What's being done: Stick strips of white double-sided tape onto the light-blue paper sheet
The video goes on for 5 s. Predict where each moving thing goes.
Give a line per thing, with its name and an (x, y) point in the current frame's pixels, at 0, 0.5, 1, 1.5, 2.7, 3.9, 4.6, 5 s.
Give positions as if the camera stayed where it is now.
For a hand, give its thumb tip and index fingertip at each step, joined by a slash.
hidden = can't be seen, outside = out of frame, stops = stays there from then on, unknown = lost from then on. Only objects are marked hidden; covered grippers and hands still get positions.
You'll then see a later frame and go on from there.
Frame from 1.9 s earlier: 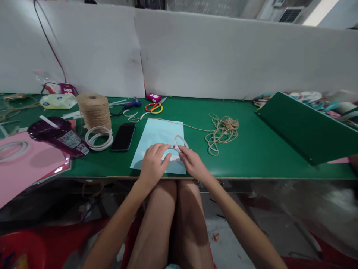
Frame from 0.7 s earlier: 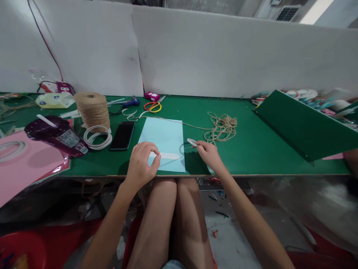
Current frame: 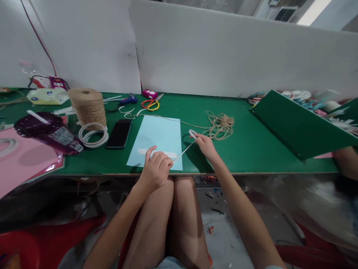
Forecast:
white double-sided tape roll: (194, 135) (203, 137) stops
white tape strip: (183, 152) (164, 153) (153, 144) (155, 145) (159, 149) stops
left hand: (166, 164)/(170, 167) (144, 148)/(144, 148) (137, 141)/(136, 145) (137, 140)/(138, 143) (140, 145)/(139, 149) (140, 145)/(139, 147) (141, 146)/(135, 145) (141, 148)/(141, 147)
right hand: (199, 139)/(191, 137) (187, 149)/(180, 148) (185, 147)/(180, 148) (172, 143)/(166, 143) (176, 150)/(179, 156) (177, 151)/(179, 154) (180, 150)/(185, 151) (147, 166)/(146, 150)

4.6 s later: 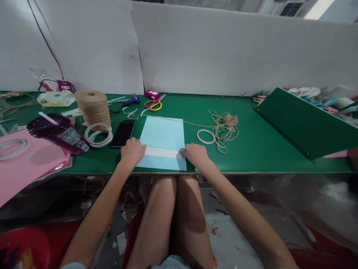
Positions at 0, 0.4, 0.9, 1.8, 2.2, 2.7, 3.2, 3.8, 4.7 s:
white double-sided tape roll: (206, 136) (206, 136) (206, 136) (206, 136) (193, 134) (170, 144) (170, 146) (168, 146) (195, 141)
left hand: (145, 146)/(139, 145) (144, 147)/(145, 147) (149, 164)/(148, 151) (146, 163)/(140, 148) (153, 161)/(155, 149) (165, 157)/(165, 148) (163, 158)/(162, 155) (158, 154)/(160, 154) (159, 159)/(159, 161)
right hand: (183, 150)/(188, 151) (151, 165)/(150, 150) (161, 164)/(159, 150) (209, 146)/(207, 139) (198, 142)/(196, 142) (169, 161)/(162, 149) (167, 163)/(162, 145) (165, 159)/(159, 147) (198, 147)/(190, 148)

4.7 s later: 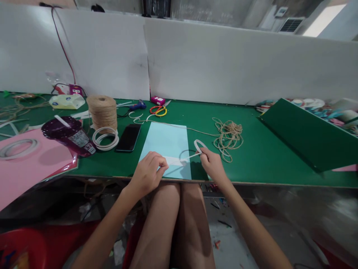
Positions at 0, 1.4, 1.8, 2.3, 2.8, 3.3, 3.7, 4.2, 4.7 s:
white double-sided tape roll: (201, 148) (215, 146) stops
white tape strip: (183, 159) (162, 153) (163, 150) (165, 151) (169, 153) stops
left hand: (165, 165)/(166, 167) (150, 148)/(150, 152) (143, 145)/(143, 147) (148, 146)/(146, 148) (153, 150)/(152, 151) (153, 150)/(151, 152) stops
right hand: (203, 154)/(195, 155) (180, 148)/(175, 143) (180, 150)/(178, 155) (184, 153)/(183, 159) (185, 155)/(188, 160) stops

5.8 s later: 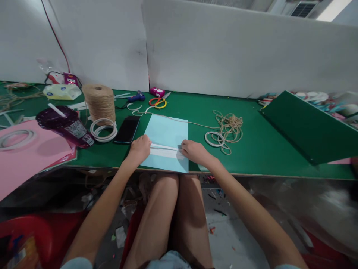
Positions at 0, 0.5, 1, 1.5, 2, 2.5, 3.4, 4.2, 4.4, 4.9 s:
left hand: (150, 142)/(148, 143) (149, 142)/(147, 141) (150, 141)/(146, 139) (148, 141)/(146, 141) (148, 140)/(147, 141) (147, 141)/(147, 143) (148, 142)/(147, 144) (148, 142)/(144, 139) (149, 145)/(154, 144) (142, 151)/(151, 145)
right hand: (181, 150)/(183, 152) (183, 149)/(184, 151) (183, 148)/(185, 152) (183, 148)/(185, 152) (181, 147)/(183, 151) (180, 147)/(183, 152) (181, 147)/(183, 152) (182, 147)/(187, 151) (168, 152)/(167, 145) (168, 161)/(168, 148)

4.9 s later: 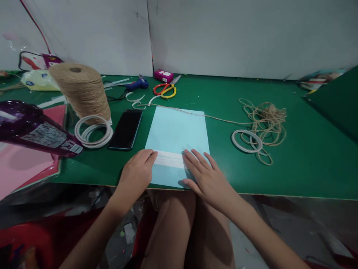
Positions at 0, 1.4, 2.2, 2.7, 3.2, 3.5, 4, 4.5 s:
white double-sided tape roll: (247, 141) (247, 141) (247, 141) (246, 141) (216, 133) (201, 140) (193, 142) (197, 151)
left hand: (146, 163)/(157, 153) (149, 167)/(155, 154) (162, 168)/(167, 156) (158, 162)/(161, 153) (181, 158)/(189, 146) (190, 148)/(190, 135) (176, 148)/(177, 149) (154, 147)/(153, 148)
right hand: (183, 179)/(181, 158) (207, 180)/(209, 158) (189, 183)/(189, 159) (252, 154)/(249, 149) (216, 148)/(217, 148) (191, 153)/(188, 149) (185, 156)/(180, 147) (198, 158)/(192, 163)

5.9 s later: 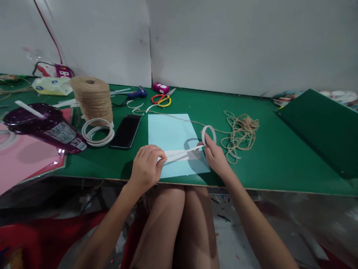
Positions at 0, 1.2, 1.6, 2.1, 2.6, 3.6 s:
white double-sided tape roll: (209, 137) (222, 127) (225, 135) stops
white tape strip: (183, 152) (188, 154) (177, 151) (171, 152) (176, 145) (176, 147)
left hand: (164, 158)/(164, 159) (162, 165)/(165, 164) (155, 152)/(156, 152) (146, 153)/(147, 152) (153, 144)/(154, 145) (158, 148)/(155, 150)
right hand: (206, 147)/(200, 132) (218, 135)/(210, 124) (215, 143)/(210, 129) (194, 155)/(192, 158) (201, 145)/(202, 154) (196, 147)/(202, 152)

